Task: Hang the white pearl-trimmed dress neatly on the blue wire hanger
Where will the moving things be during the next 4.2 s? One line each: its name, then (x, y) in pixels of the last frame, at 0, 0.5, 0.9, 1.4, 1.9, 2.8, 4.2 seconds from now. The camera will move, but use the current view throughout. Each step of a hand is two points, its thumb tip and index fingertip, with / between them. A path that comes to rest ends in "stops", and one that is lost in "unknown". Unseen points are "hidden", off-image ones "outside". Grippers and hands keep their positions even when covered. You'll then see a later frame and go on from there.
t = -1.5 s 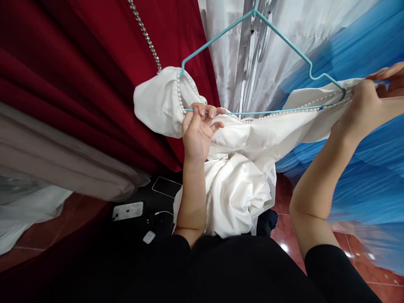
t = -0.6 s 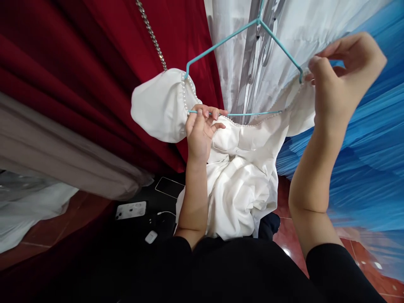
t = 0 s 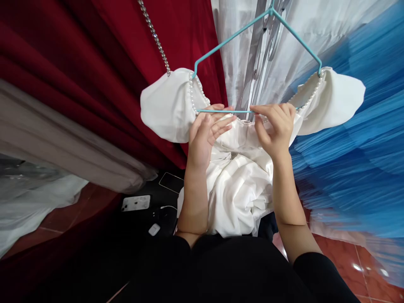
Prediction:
white pearl-trimmed dress: (236, 162) (236, 163) (238, 162) (239, 166) (236, 166) (237, 171) (235, 170)
blue wire hanger: (263, 69) (261, 70) (263, 71) (258, 67) (253, 70) (253, 68) (266, 70)
right hand: (256, 118)/(246, 112) (253, 120)/(243, 110) (257, 119)/(243, 109) (253, 118)/(241, 107) (316, 79)/(313, 69) (292, 134)/(288, 134) (272, 111)/(264, 114)

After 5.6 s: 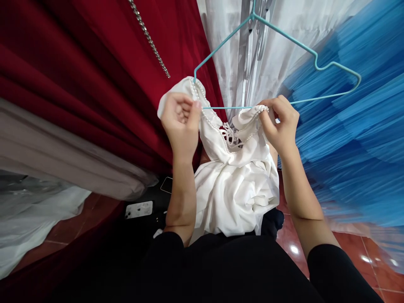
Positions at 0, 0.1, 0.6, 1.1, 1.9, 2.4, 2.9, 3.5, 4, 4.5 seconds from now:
white pearl-trimmed dress: (235, 170) (235, 170) (233, 168) (238, 159) (238, 160) (237, 162) (236, 161) (236, 160) (237, 165) (238, 161)
blue wire hanger: (256, 67) (255, 68) (250, 68) (245, 69) (246, 69) (248, 72) (249, 69) (248, 69) (244, 67) hidden
left hand: (203, 99)/(195, 105) (221, 116)/(220, 121) (203, 103)/(208, 113) (200, 102)/(202, 114) (202, 103)/(205, 114) (208, 104)/(211, 115) (198, 107)/(189, 98) (149, 91)/(152, 88) (202, 99)/(204, 101) unknown
right hand: (262, 109)/(256, 110) (263, 108)/(256, 109) (317, 119)/(328, 102) (354, 82)/(356, 73) (311, 70)/(309, 58) (249, 120)/(242, 112) (252, 114)/(245, 109) (257, 116)/(240, 108) (253, 113)/(242, 106) (326, 86)/(314, 80)

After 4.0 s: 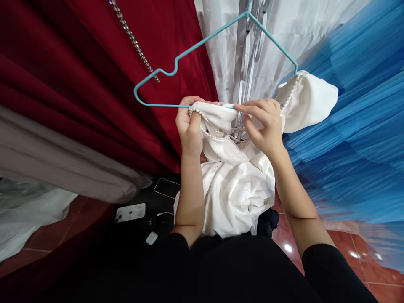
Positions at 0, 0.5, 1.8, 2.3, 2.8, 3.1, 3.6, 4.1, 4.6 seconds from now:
blue wire hanger: (241, 67) hidden (254, 68) (253, 68) (252, 67) (253, 68) (253, 69) (245, 70) (242, 72)
right hand: (249, 114)/(238, 106) (320, 89)/(308, 82) (268, 106)/(260, 106) (267, 108)/(258, 107) (267, 108)/(258, 108) (266, 108)/(258, 107) (279, 115)/(271, 106) (366, 83)/(392, 75) (317, 61)/(327, 50)

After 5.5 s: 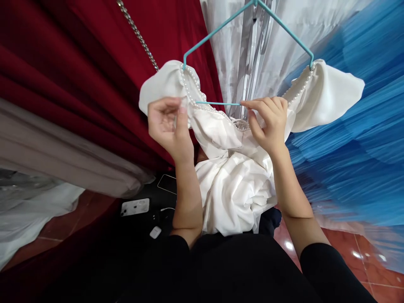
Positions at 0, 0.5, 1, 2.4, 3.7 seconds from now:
white pearl-trimmed dress: (235, 158) (234, 159) (234, 161) (236, 169) (236, 170)
left hand: (186, 109)/(179, 103) (177, 79)/(180, 65) (171, 105)/(171, 104) (194, 94)/(199, 100) (173, 69)/(170, 46)
right hand: (251, 111)/(239, 106) (253, 112)/(241, 105) (251, 114)/(237, 105) (281, 123)/(271, 120) (272, 106)/(266, 105)

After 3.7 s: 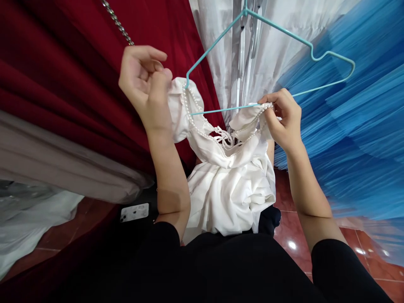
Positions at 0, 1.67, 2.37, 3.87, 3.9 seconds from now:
white pearl-trimmed dress: (232, 171) (229, 160) (230, 159) (231, 165) (231, 165)
blue wire hanger: (249, 66) (237, 67) (244, 67) (233, 67) (233, 67)
left hand: (168, 75)/(164, 55) (197, 103)/(196, 111) (182, 100)/(180, 97) (197, 109)/(195, 109) (196, 109)/(194, 109)

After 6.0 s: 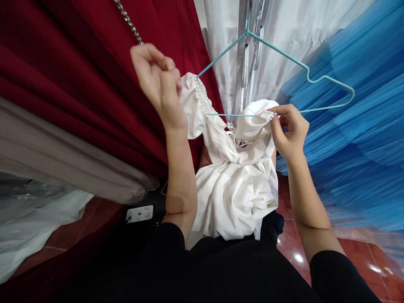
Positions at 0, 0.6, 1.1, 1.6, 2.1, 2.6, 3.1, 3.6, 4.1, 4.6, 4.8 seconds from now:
white pearl-trimmed dress: (236, 170) (238, 172) (238, 163) (234, 163) (235, 162) (235, 166) (233, 164) (234, 163) (234, 162) (235, 167) (237, 168)
blue wire hanger: (250, 79) (245, 79) (240, 77) (239, 79) (236, 79) (241, 79) (246, 78) (246, 77) (248, 76) (240, 78) (242, 77)
left hand: (173, 70)/(168, 66) (212, 107)/(216, 116) (208, 105)/(209, 118) (206, 106)/(209, 117) (207, 106)/(211, 119) (209, 106)/(215, 118) (201, 106)/(196, 90) (162, 95)/(172, 82) (160, 83)/(170, 71) (185, 116)/(180, 112) (199, 107)/(199, 101)
right hand: (272, 114)/(266, 112) (273, 123)/(269, 117) (333, 99)/(340, 100) (336, 108)/(341, 106) (306, 64)/(316, 59) (241, 125)/(239, 118) (248, 120)/(239, 116) (259, 121)/(243, 114) (252, 124)/(242, 114) (248, 124)/(239, 115) (248, 124)/(238, 114)

